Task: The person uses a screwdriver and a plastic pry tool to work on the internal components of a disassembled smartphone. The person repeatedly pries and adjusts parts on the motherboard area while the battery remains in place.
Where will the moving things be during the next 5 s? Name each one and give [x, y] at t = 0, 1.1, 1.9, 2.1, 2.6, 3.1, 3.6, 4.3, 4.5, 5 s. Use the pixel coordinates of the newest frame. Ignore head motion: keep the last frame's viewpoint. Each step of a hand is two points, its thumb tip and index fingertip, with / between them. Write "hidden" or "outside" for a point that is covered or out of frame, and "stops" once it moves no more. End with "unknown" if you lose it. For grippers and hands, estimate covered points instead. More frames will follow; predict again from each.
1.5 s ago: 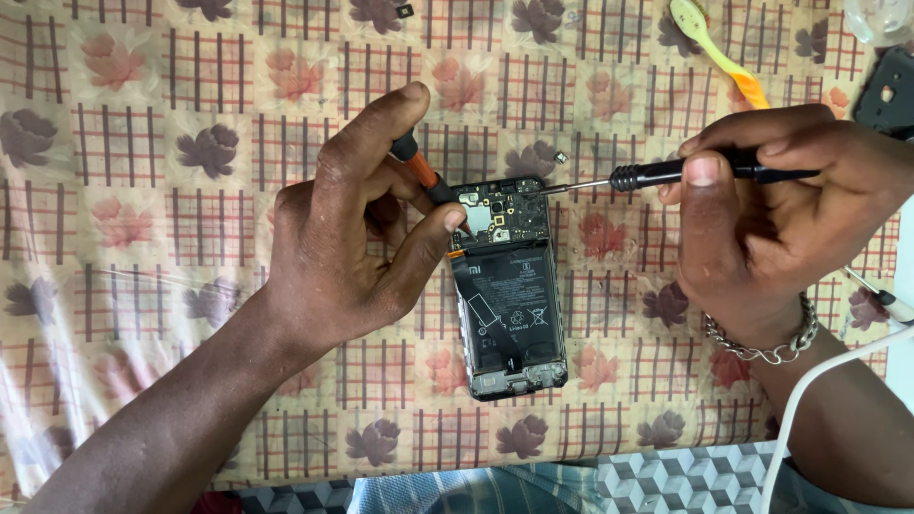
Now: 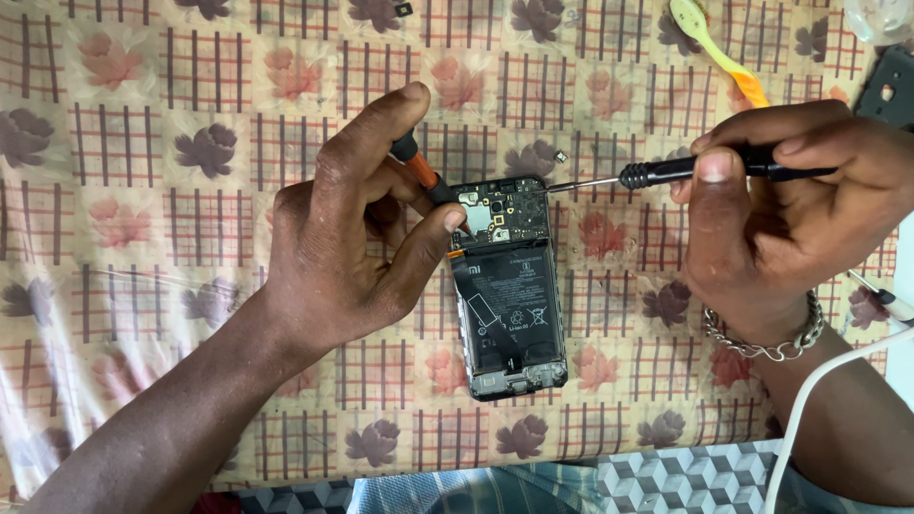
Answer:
right hand: [715, 154]/[795, 148] [725, 152]/[810, 149] [724, 153]/[806, 147] [728, 157]/[806, 152] [733, 148]/[820, 134] [727, 150]/[813, 147] [722, 152]/[805, 158] [722, 165]/[813, 155] stops

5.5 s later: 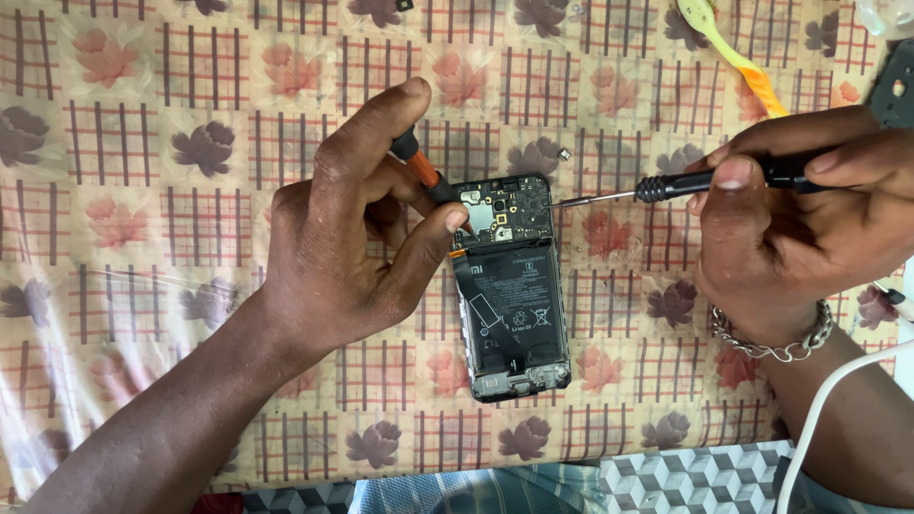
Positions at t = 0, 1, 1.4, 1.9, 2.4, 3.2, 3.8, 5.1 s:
orange and black precision screwdriver: [424, 170] [417, 151] [416, 148] [418, 153] [421, 156] stops
black soldering iron with white cord: [706, 181] [703, 152] [702, 145] [696, 156] [686, 166] [681, 185] [687, 189] [684, 162]
left hand: [458, 208]/[398, 94] [454, 192]/[381, 75] [457, 192]/[382, 66] [455, 195]/[381, 76] stops
right hand: [729, 164]/[824, 149] [734, 135]/[806, 119] [731, 127]/[800, 112] [729, 132]/[803, 106] [720, 147]/[802, 125] [701, 160]/[788, 140] [716, 167]/[795, 161] [717, 135]/[783, 118]

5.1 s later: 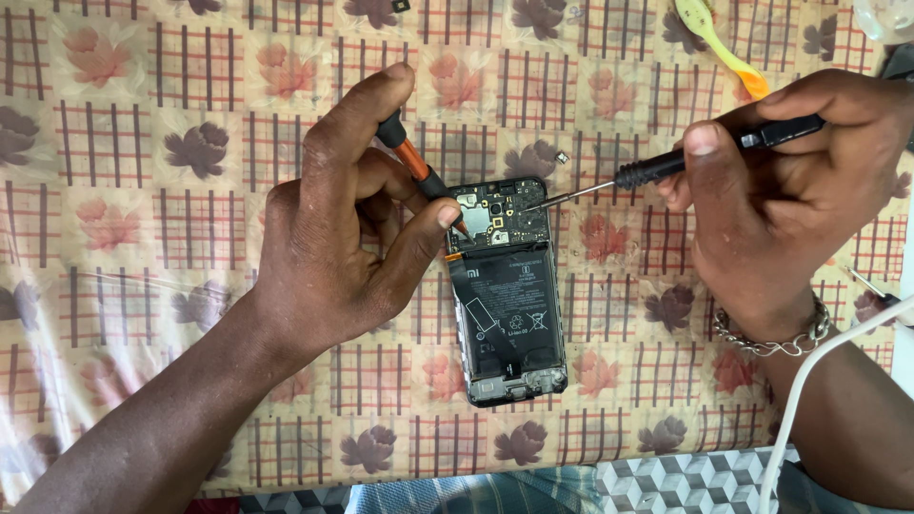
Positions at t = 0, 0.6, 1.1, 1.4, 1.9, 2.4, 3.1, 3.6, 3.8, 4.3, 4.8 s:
black soldering iron with white cord: [680, 160] [681, 158] [683, 163] [681, 169] [678, 179] [679, 179] [681, 183] [680, 165] [681, 158] [677, 151] [678, 150]
right hand: [713, 133]/[779, 115] [706, 149]/[773, 120] [714, 147]/[788, 108] [707, 161]/[770, 140] [699, 164]/[778, 139] [701, 169]/[780, 145] [706, 173]/[784, 160] [712, 144]/[780, 116] [710, 135]/[770, 116] [702, 130]/[763, 113] [703, 128]/[766, 108]

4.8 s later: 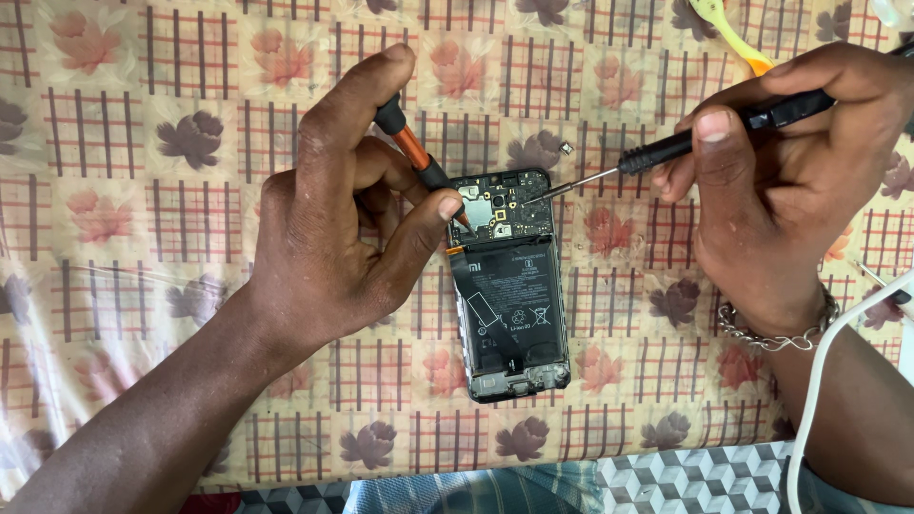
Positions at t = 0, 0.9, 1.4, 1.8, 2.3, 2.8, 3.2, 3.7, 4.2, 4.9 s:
black soldering iron with white cord: [685, 141] [680, 147] [681, 163] [681, 157] [682, 155] [679, 178] [678, 188] [690, 256] [689, 288] [694, 249]
right hand: [711, 118]/[778, 97] [706, 121]/[769, 102] [714, 135]/[785, 116] [712, 135]/[782, 115] [714, 121]/[778, 102] [709, 154]/[783, 127] [717, 170]/[785, 146] [651, 241]/[729, 269] [647, 274]/[677, 312] [675, 241]/[755, 254]

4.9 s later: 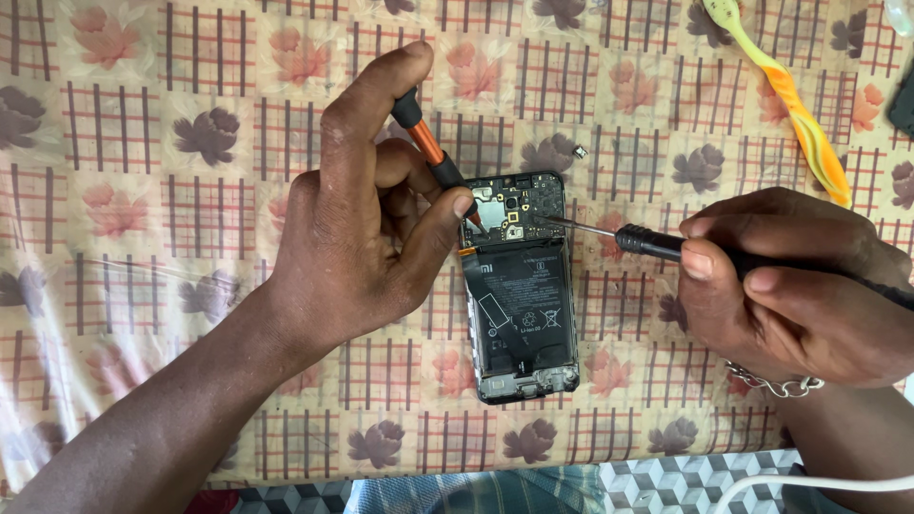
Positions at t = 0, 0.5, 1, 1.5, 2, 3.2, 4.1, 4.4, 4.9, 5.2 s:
orange and black precision screwdriver: [427, 143] [432, 150] [427, 144] [430, 154] [433, 156] [426, 163] [429, 164] [424, 164] [430, 177] [431, 190]
black soldering iron with white cord: [708, 256] [700, 258] [723, 221] [713, 196] [696, 196] [682, 172] [689, 154] stops
left hand: [458, 189]/[393, 60] [461, 190]/[402, 63] [456, 193]/[395, 61] [461, 197]/[401, 72] [461, 203]/[401, 76] [459, 201]/[396, 77] [456, 201]/[395, 82] [453, 204]/[388, 75] [452, 217]/[391, 96] [457, 217]/[385, 118]
right hand: [689, 248]/[770, 263] [671, 270]/[730, 277] [772, 212]/[800, 203] [759, 157]/[809, 150] [725, 152]/[793, 138] [714, 120]/[757, 106] [716, 103]/[765, 101] [706, 114]/[751, 118] [705, 119]/[753, 125] [708, 105]/[757, 108]

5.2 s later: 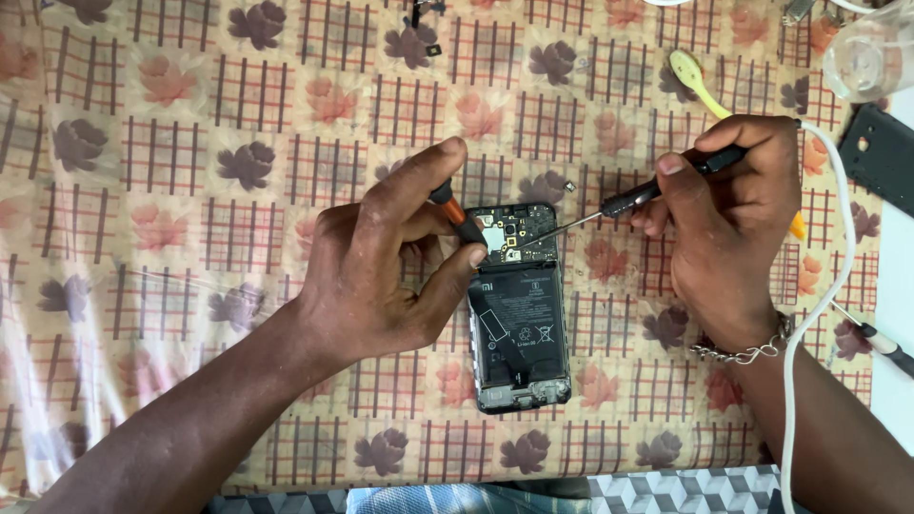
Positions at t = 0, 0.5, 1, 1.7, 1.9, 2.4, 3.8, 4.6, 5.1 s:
black soldering iron with white cord: [654, 188] [651, 193] [651, 196] [650, 195] [651, 195] [651, 197] [665, 206] [659, 202] [656, 199]
left hand: [470, 238]/[428, 157] [468, 241]/[437, 145] [470, 238]/[442, 141] [468, 235]/[444, 142] [470, 236]/[446, 143] [469, 236]/[444, 142] [468, 233]/[453, 163] [465, 236]/[462, 178] [431, 199]/[425, 154]
right hand: [670, 152]/[707, 154] [678, 161]/[714, 161] [677, 161]/[710, 165] [676, 161]/[710, 165] [673, 162]/[711, 158] [678, 164]/[723, 168] [688, 189]/[749, 169] [684, 184]/[735, 160] [681, 175]/[729, 157]

